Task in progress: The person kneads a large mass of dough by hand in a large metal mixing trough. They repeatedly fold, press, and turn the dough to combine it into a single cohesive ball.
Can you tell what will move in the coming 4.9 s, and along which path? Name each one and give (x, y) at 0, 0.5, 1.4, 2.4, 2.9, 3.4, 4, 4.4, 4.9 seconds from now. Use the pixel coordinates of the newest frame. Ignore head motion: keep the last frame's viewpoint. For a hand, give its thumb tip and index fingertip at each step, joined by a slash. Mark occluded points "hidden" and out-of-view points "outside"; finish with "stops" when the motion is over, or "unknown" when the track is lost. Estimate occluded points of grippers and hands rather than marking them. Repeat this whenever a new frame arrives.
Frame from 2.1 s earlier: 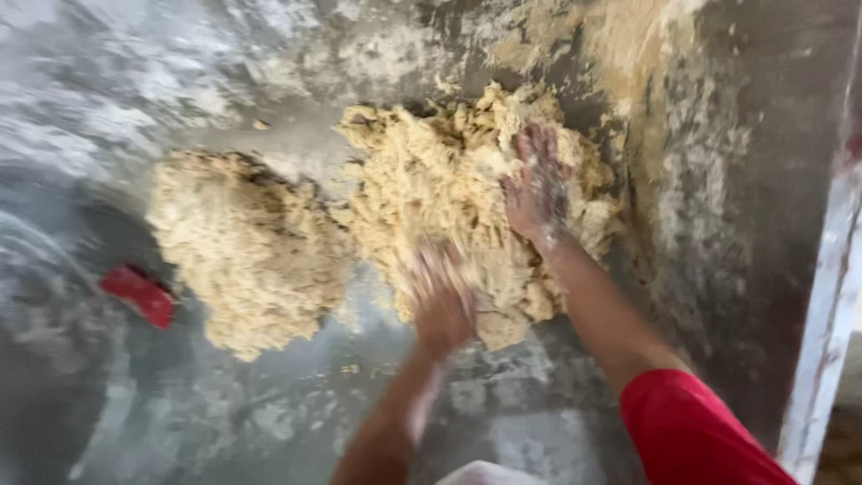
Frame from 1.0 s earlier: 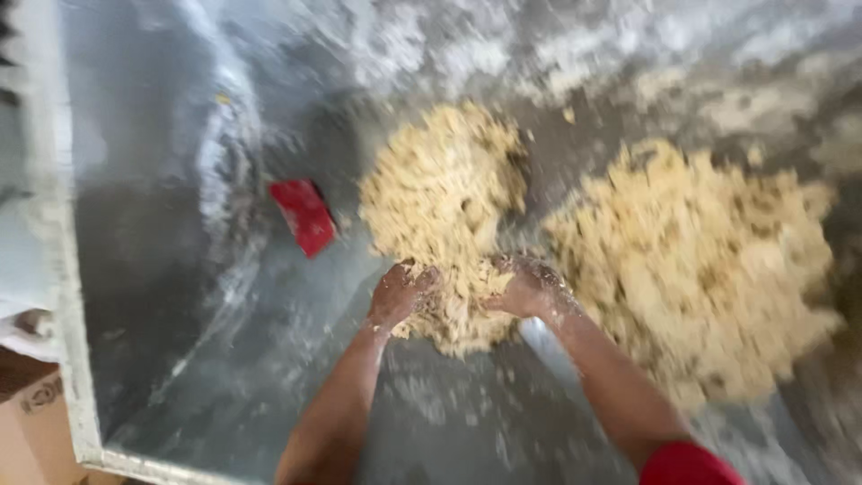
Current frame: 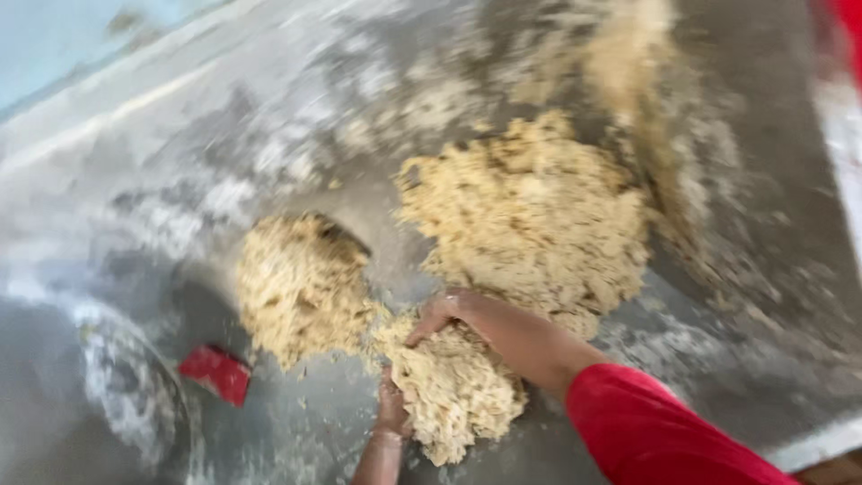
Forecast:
large mass of yellow dough: (532, 222) (529, 229) (523, 228) (496, 230) (495, 204) (467, 191) stops
smaller clump of yellow dough: (303, 287) (303, 287) (303, 287) (303, 287) (303, 287) (252, 255) (283, 293) (299, 285) (393, 356)
left hand: (388, 360)/(415, 347) (562, 339)/(560, 308) (533, 229)/(504, 201) (431, 241)/(420, 238) (367, 268)/(356, 255) (342, 293)/(347, 286) (327, 316)/(332, 310) (296, 286)/(306, 283) (349, 332)/(383, 327)
right hand: (409, 343)/(425, 331) (592, 276)/(598, 246) (545, 248)/(553, 230) (492, 226)/(508, 197) (485, 266)/(499, 225) (397, 198)/(416, 190) (329, 270)/(334, 253) (306, 246)/(327, 236) (382, 312)/(396, 296)

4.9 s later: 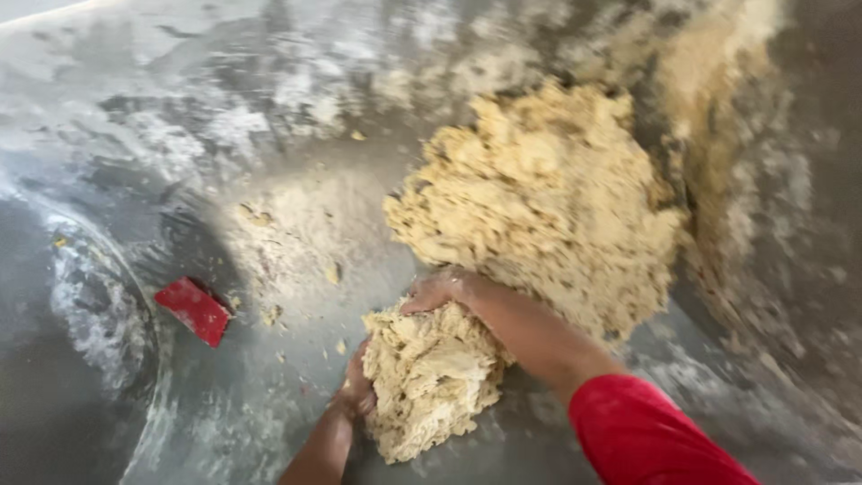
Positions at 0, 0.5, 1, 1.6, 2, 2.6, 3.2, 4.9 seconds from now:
large mass of yellow dough: (545, 209) (564, 228) (556, 203) (542, 223) (525, 228) (473, 225) (470, 210) (497, 233)
smaller clump of yellow dough: (431, 377) (633, 295) hidden hidden hidden hidden hidden hidden
red plastic dough scraper: (194, 310) (194, 310) (194, 310) (194, 310) (194, 310) (194, 310) (194, 310) (134, 305)
left hand: (372, 337)/(407, 333) (575, 355)/(559, 307) (543, 235)/(540, 193) (510, 292)/(502, 254) (456, 221)/(436, 192) (244, 347)/(216, 353) (257, 251)/(205, 248) (171, 306)/(170, 312)
right hand: (405, 315)/(416, 296) (628, 260)/(604, 245) (540, 207)/(565, 165) (553, 321)/(562, 278) (558, 251)/(569, 220) (489, 167)/(497, 134) (469, 165)/(480, 135) (461, 250)/(458, 254)

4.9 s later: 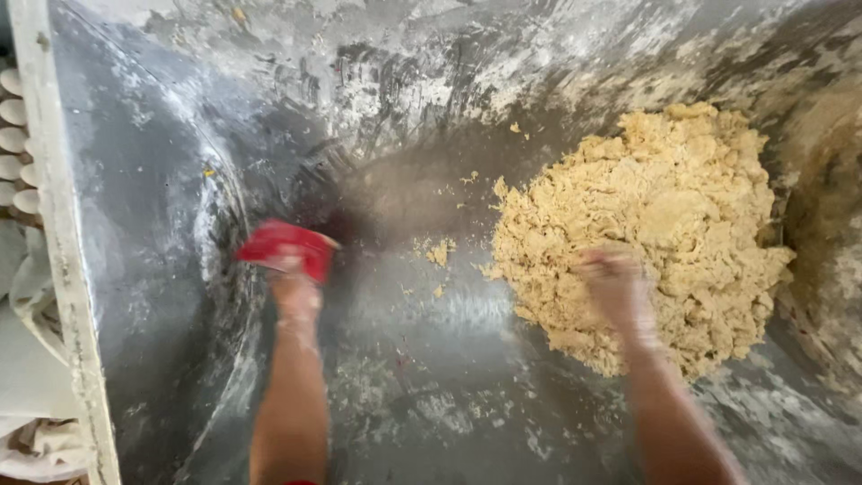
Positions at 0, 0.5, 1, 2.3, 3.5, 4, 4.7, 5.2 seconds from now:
large mass of yellow dough: (644, 240) (643, 214) (603, 200) (696, 225) (851, 259) stops
red plastic dough scraper: (287, 249) (428, 385) stops
left hand: (298, 257)/(289, 262) (497, 232)/(471, 212) (453, 164)/(425, 137) (612, 287)/(596, 264) (745, 202)/(715, 210) (721, 170)/(685, 174) (682, 202)/(658, 212) (708, 308)/(668, 294)
right hand: (601, 251)/(593, 253) (657, 224)/(709, 212) (641, 201)/(686, 181) (649, 214)/(681, 193) (696, 234)/(702, 199) (750, 324)/(750, 264) (711, 349)/(690, 302) (679, 382)/(654, 340)

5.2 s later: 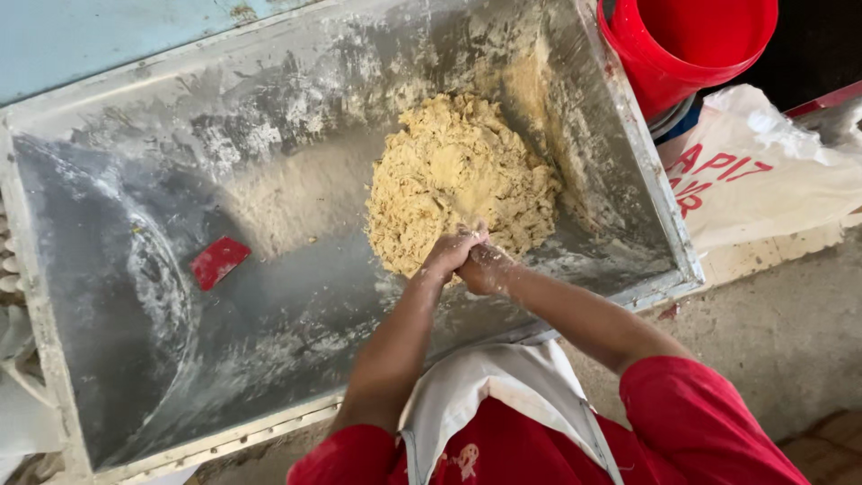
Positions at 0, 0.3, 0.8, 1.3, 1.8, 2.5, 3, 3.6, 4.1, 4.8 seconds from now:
large mass of yellow dough: (461, 186) (461, 186) (461, 186) (461, 186) (461, 186) (461, 186) (461, 186) (461, 186) (423, 188) (424, 192)
left hand: (477, 237)/(468, 244) (484, 231)/(481, 238) (472, 221)/(475, 234) (438, 198)/(458, 176) (481, 166)/(466, 133) (467, 243)/(468, 204) (420, 204)/(427, 186) (430, 229)/(424, 196) (460, 277)/(459, 263) (315, 221)/(279, 219)
right hand: (462, 281)/(445, 265) (462, 284)/(447, 264) (455, 296)/(448, 286) (483, 172)/(455, 156) (510, 107)/(468, 101) (468, 182)/(473, 191) (445, 244)/(444, 247) (460, 221)/(459, 211) (461, 191)/(464, 198) (449, 223)/(458, 223)

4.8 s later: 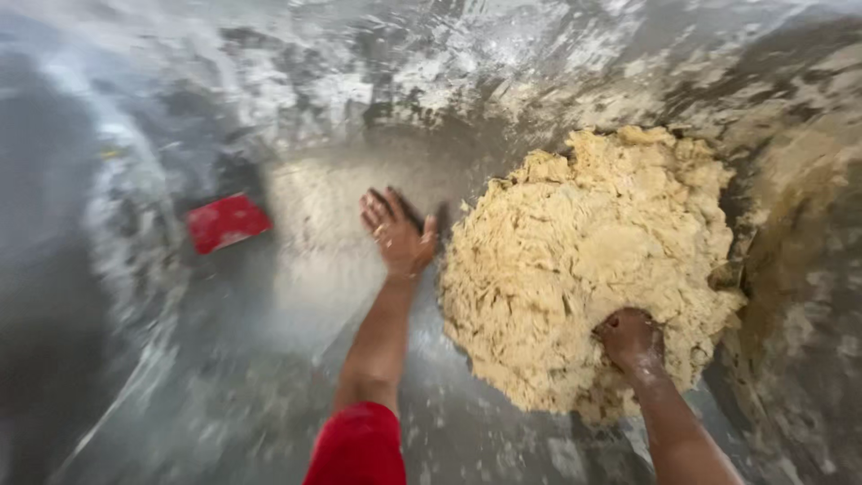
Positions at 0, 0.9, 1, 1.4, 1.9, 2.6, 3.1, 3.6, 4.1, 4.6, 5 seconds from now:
large mass of yellow dough: (593, 269) (623, 306) (625, 300) (603, 277) (640, 311) (618, 264) (615, 290) (603, 321) (607, 302) (651, 278) (682, 288)
left hand: (432, 217)/(388, 188) (513, 365)/(485, 327) (503, 358)/(476, 325) (537, 361)/(507, 350) (531, 409)/(505, 370) (501, 322)/(504, 310) (524, 323)/(519, 316) (544, 300)/(545, 284) (561, 241)/(539, 190) (560, 223)/(537, 174) (553, 213)/(526, 167)
right hand: (593, 322)/(603, 325) (588, 351)/(598, 358) (582, 372)/(586, 376) (549, 351)/(556, 355) (559, 411)/(563, 410) (534, 343)/(546, 337) (555, 326)/(575, 321) (574, 296)/(583, 311) (563, 249)/(573, 264) (613, 169)/(610, 188) (648, 179)/(647, 199)

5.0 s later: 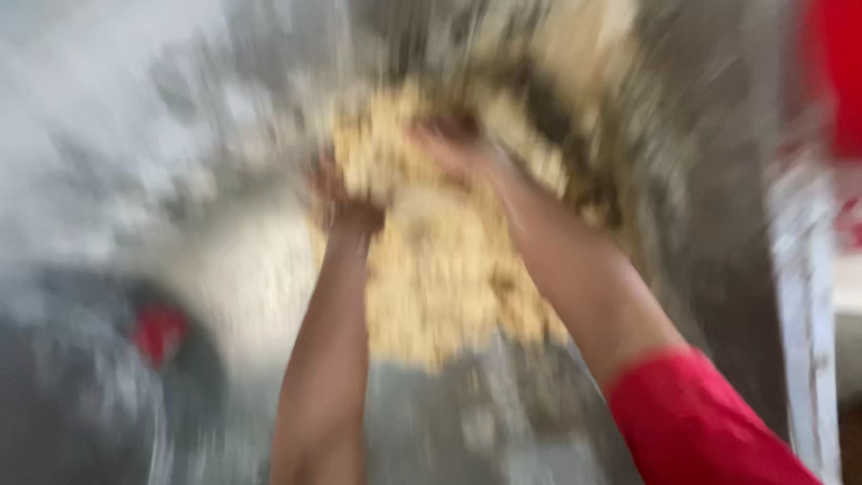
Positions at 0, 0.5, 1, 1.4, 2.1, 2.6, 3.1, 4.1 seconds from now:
large mass of yellow dough: (438, 229) (457, 210) (430, 192) (418, 196) (448, 224) (448, 215) (459, 231) (470, 183)
left hand: (369, 176)/(310, 149) (429, 121)/(351, 79) (423, 114)/(343, 82) (405, 156)/(353, 122) (504, 312)/(473, 275) (492, 297)/(467, 273) (488, 247)/(483, 247) (477, 133)/(466, 140)
right hand: (430, 87)/(452, 105) (504, 94)/(505, 106) (567, 124)/(572, 144) (594, 170)/(589, 184) (555, 278)/(551, 272) (530, 268)/(531, 255) (515, 252)/(518, 243) (510, 119)/(525, 125)

